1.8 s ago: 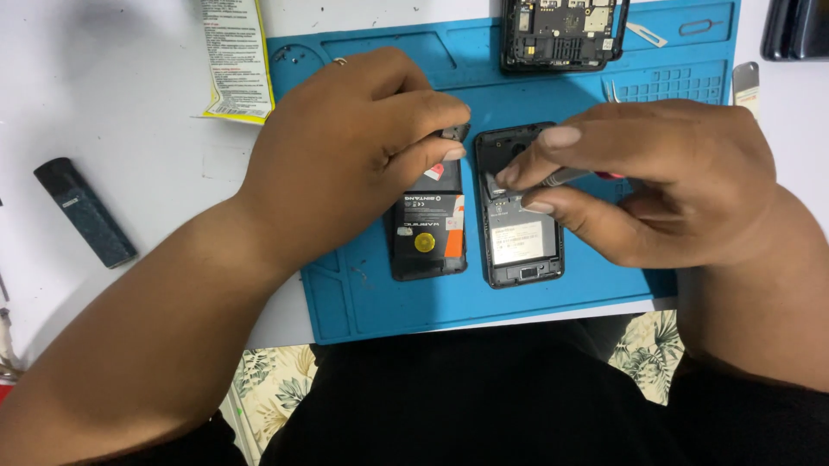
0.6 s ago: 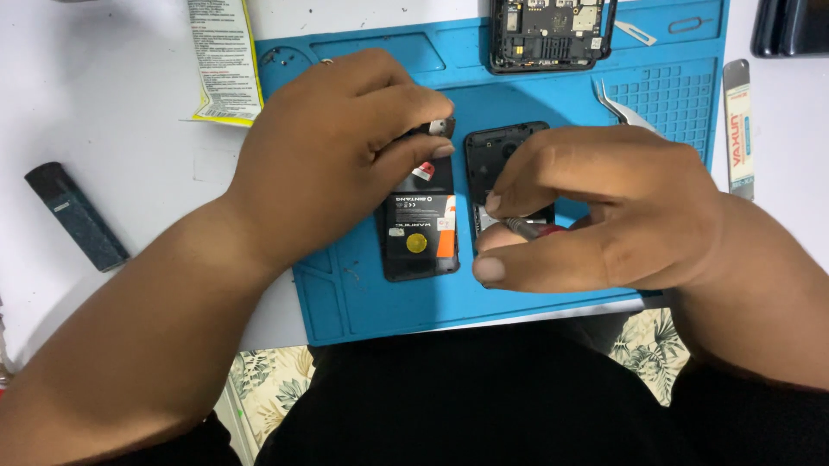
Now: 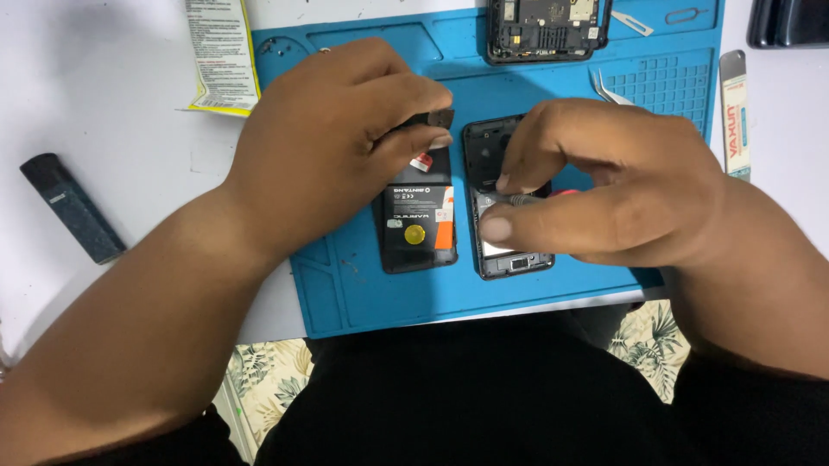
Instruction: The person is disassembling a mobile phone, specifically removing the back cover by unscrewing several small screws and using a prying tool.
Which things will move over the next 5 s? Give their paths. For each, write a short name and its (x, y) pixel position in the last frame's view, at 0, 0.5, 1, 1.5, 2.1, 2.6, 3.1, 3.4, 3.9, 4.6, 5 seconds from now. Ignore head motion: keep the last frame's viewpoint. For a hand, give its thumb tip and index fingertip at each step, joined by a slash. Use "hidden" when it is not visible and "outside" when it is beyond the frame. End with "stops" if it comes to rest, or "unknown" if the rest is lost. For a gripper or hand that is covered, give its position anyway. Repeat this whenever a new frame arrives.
precision screwdriver with red cap: (534, 198) (529, 209) (530, 210) (534, 205) (535, 206) (536, 206) (569, 180) (543, 174) (563, 171) (546, 204) (569, 172)
left hand: (441, 130)/(439, 113) (439, 131)/(435, 121) (436, 128)/(437, 114) (443, 135)/(443, 108) (441, 138)/(445, 111) (442, 143)/(444, 120) (441, 145)/(441, 122) (440, 146)/(444, 123) (440, 146)/(448, 120) (435, 144)/(442, 124) (432, 146)/(447, 121)
right hand: (518, 225)/(497, 232) (517, 255)/(495, 253) (520, 253)/(502, 241) (528, 260)/(511, 247) (546, 207)/(506, 225) (539, 239)/(512, 246) (591, 189)/(536, 172) (541, 186)/(528, 137) (552, 197)/(520, 205) (548, 203)/(512, 229) (570, 180)/(539, 202)

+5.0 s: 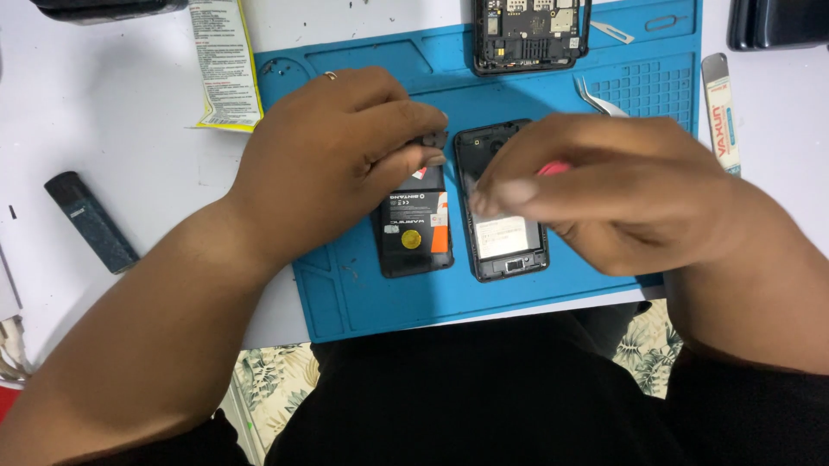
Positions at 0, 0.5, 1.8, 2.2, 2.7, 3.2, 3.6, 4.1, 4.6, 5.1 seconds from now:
precision screwdriver with red cap: (547, 171) (529, 122) (523, 187) (536, 172) (528, 133) (692, 62) (711, 159) (631, 169) (619, 177) (611, 181)
small flat metal pry pick: (434, 140) (448, 162) hidden (477, 163) (464, 170) (464, 165) (473, 184) (471, 169) stops
left hand: (424, 153)/(437, 129) (445, 173)/(456, 144) (457, 169)/(451, 104) (448, 154)/(448, 108) (462, 193)/(467, 150) (459, 184)/(457, 159) (464, 200)/(466, 176) (472, 184)/(466, 163) (468, 186)/(466, 162) (464, 190)/(467, 163)
right hand: (551, 179)/(516, 199) (489, 138)/(474, 120) (492, 203)/(488, 199) (501, 171)/(488, 171) (477, 164)/(471, 152) (729, 60)/(638, 66) (651, 177)/(630, 151) (606, 191)/(656, 117) (588, 194)/(630, 128) (586, 202)/(629, 136)

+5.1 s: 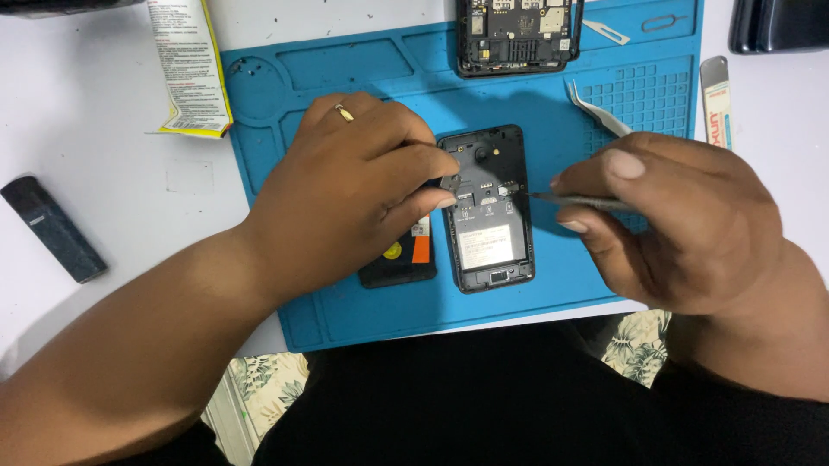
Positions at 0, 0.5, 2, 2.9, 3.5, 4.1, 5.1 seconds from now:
precision screwdriver with red cap: (596, 202) (547, 198) hidden hidden hidden (570, 212) (601, 217)
right hand: (571, 219)/(613, 159) (534, 227)/(566, 203) (589, 200)/(565, 207) (560, 250)/(572, 214) (598, 225)/(586, 194) (589, 227)/(573, 243) (604, 219)/(612, 186)

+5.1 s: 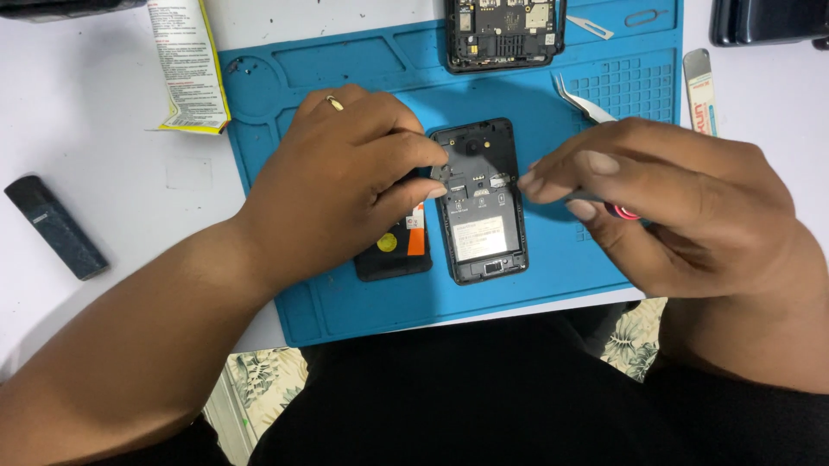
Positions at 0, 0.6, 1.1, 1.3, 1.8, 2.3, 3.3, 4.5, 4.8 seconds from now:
precision screwdriver with red cap: (583, 197) (625, 144) (536, 185) (521, 185) (511, 178) (519, 188) (697, 103) (645, 103) (641, 106)
left hand: (437, 191)/(439, 163) (435, 189)/(438, 164) (435, 189)/(438, 164) (437, 188)/(439, 163) (435, 187)/(437, 165) (443, 201)/(448, 176) (443, 198)/(443, 174) (422, 177)/(445, 162) (421, 181)/(442, 167)
right hand: (587, 201)/(589, 164) (613, 167)/(705, 27) (529, 198)/(537, 181) (528, 182)/(536, 177) (524, 188)/(536, 176) (507, 187)/(519, 173) (748, 107)/(658, 63) (601, 111)/outside (591, 115)/outside

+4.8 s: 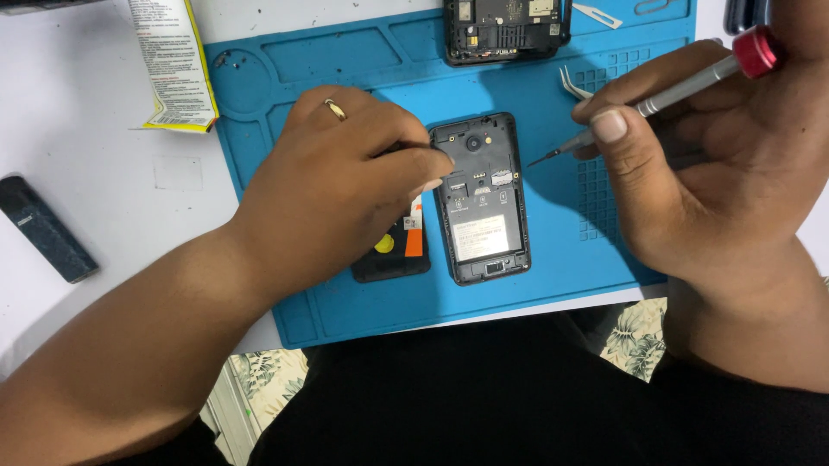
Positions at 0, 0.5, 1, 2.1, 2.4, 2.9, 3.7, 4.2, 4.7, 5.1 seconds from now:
precision screwdriver with red cap: (654, 104) (682, 95) (570, 191) (650, 235) (609, 223) (613, 188) (537, 113) (626, 50) (544, 89) (526, 102)
black phone with exposed back and white label: (481, 199) (481, 199) (478, 200) (539, 212) (502, 208) (501, 148) (497, 200) (488, 200) stops
left hand: (421, 180)/(441, 167) (427, 180)/(440, 161) (433, 179)/(442, 157) (414, 150)/(420, 121) (408, 150)/(432, 161) (405, 131)/(434, 142) (420, 167)/(417, 152) (429, 209)/(435, 159) (436, 213)/(415, 171) (432, 208)/(420, 170)
right hand: (599, 112)/outside (630, 100)/outside (514, 202)/(530, 109) (577, 248)/(567, 181) (539, 241)/(524, 175) (548, 231)/(548, 159) (500, 139)/(500, 138) (582, 72)/(546, 92) (511, 117)/outside (507, 122)/(546, 11)

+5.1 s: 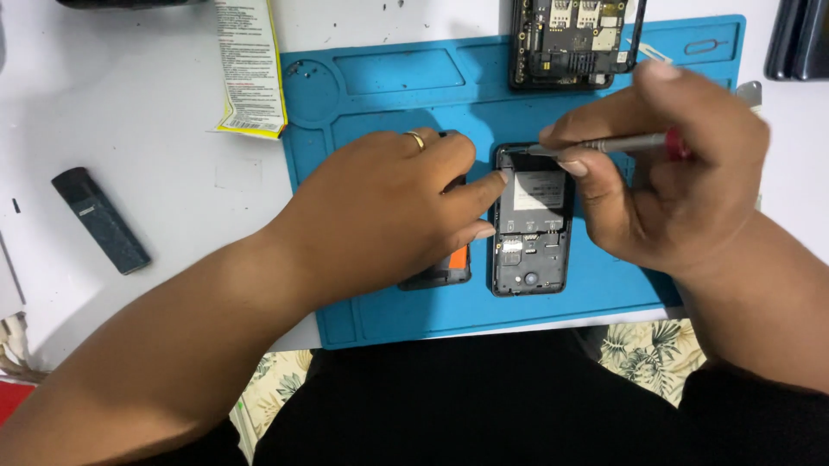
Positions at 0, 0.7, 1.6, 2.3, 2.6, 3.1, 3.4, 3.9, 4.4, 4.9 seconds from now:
precision screwdriver with red cap: (609, 145) (548, 150) hidden hidden hidden hidden hidden (568, 185) (545, 165) (583, 156)
right hand: (578, 158)/(651, 72) (527, 156)/(521, 90) (523, 153)/(511, 117) (522, 168)/(533, 135) (537, 179)/(532, 134) (529, 193)/(533, 136) (547, 170)/(542, 131) (546, 180)/(541, 146) (529, 175)/(554, 139) (569, 161)/(623, 111)

